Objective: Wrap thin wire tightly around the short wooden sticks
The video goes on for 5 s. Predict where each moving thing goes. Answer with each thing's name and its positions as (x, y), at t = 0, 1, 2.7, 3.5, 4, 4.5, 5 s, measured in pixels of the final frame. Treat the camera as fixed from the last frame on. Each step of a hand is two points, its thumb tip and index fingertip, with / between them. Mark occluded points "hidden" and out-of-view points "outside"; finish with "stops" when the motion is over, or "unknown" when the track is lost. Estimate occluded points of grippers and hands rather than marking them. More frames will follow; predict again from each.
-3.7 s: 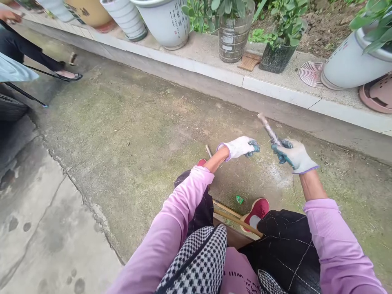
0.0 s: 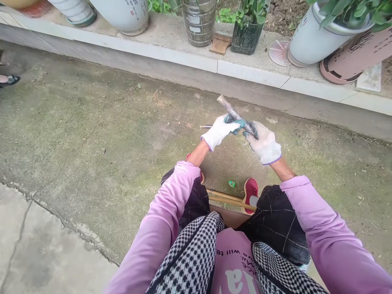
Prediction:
long wire-wrapped wooden stick: (238, 118) (242, 152) (242, 147) (246, 132) (249, 118) (258, 108) (256, 111)
left hand: (246, 124)/(241, 122) (239, 140)/(237, 139) unknown
right hand: (245, 133)/(244, 126) (247, 158)/(253, 155) (247, 154)/(253, 151) unknown

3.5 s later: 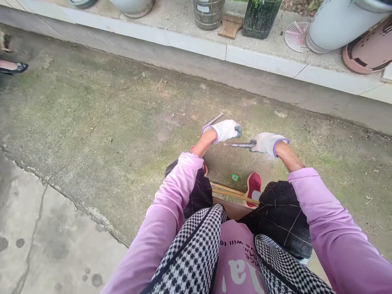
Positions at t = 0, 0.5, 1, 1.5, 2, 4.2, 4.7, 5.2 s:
long wire-wrapped wooden stick: (253, 125) (258, 110) (269, 99) (266, 102) (272, 96) (267, 104) (242, 149) (253, 112)
short wire-wrapped wooden stick: hidden (215, 121) (214, 119) (212, 119) (211, 121) hidden (201, 126) (201, 126)
thin metal wire: hidden hidden hidden hidden (258, 110) (254, 124) hidden hidden

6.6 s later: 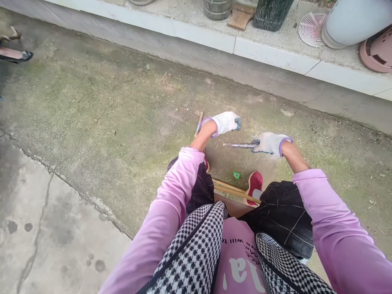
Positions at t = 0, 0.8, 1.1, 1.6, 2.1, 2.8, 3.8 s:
long wire-wrapped wooden stick: (244, 145) (240, 147) (256, 115) (240, 150) (266, 105) (261, 111) (259, 113)
short wire-wrapped wooden stick: (199, 126) (207, 119) (207, 122) (212, 137) (204, 124) (202, 128) (204, 134)
thin metal wire: hidden hidden hidden (243, 136) (254, 119) (253, 119) hidden
left hand: (233, 128)/(238, 132) (236, 129)/(237, 131) (240, 132)/(247, 135) (235, 127)/(237, 131) (241, 129)/(245, 132) (238, 129)/(246, 131) (238, 130)/(243, 133)
right hand: (251, 152)/(257, 149) (249, 153)/(253, 152) (253, 128)/(259, 128) (252, 157)/(256, 155) (261, 123)/(263, 121) (259, 124)/(265, 124) (255, 127)/(263, 127)

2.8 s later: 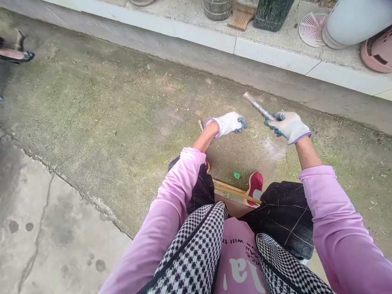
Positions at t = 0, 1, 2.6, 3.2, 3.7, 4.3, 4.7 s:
long wire-wrapped wooden stick: (262, 111) (259, 113) (256, 136) (259, 120) (249, 142) (260, 108) (254, 130)
short wire-wrapped wooden stick: (202, 128) (205, 134) hidden hidden (217, 140) hidden hidden
right hand: (260, 124)/(266, 124) (256, 127)/(264, 127) (261, 151)/(257, 148) (259, 133)/(266, 132) (257, 155)/(257, 151) (255, 125)/(260, 124) (258, 147)/(255, 143)

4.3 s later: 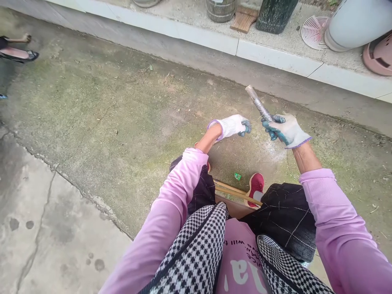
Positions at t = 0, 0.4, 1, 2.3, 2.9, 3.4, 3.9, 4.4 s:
long wire-wrapped wooden stick: (262, 109) (255, 132) (277, 115) (270, 107) (246, 152) (264, 112) (256, 124) (261, 116)
right hand: (256, 126)/(262, 125) (259, 148)/(256, 144) (272, 136)/(270, 133) (264, 127)/(267, 124) (255, 161)/(257, 158) (260, 127)/(266, 127) (259, 143)/(257, 139) (260, 129)/(263, 129)

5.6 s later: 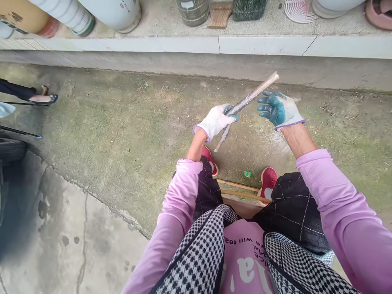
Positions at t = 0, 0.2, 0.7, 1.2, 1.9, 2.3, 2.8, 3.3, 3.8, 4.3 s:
long wire-wrapped wooden stick: (246, 101) (252, 96) (212, 70) (240, 95) (244, 86) (232, 84) (219, 76) (218, 75) (209, 79) (204, 79)
short wire-wrapped wooden stick: (224, 136) (231, 133) (246, 127) (249, 125) (248, 130) (248, 125) (255, 141) (263, 130) (259, 125) (260, 136)
thin metal wire: hidden hidden hidden hidden (271, 106) (267, 118) (248, 119) (245, 117) (249, 102) (248, 102)
left hand: (234, 120)/(234, 118) (241, 118)/(236, 115) (222, 88)/(215, 92) (250, 104)/(243, 108) (260, 105)/(249, 116) (252, 106)/(246, 110) (239, 92)/(234, 102) (227, 78)/(231, 101) (216, 72)/(223, 96) (204, 74)/(217, 94)
right hand: (258, 95)/(259, 95) (235, 127)/(232, 122) (243, 123)/(243, 125) (262, 97)/(270, 109) (275, 105)/(275, 130) (273, 116)/(274, 143) (254, 116)/(261, 123) (259, 122)/(262, 123) (276, 107)/(279, 107) (282, 107)/(281, 108)

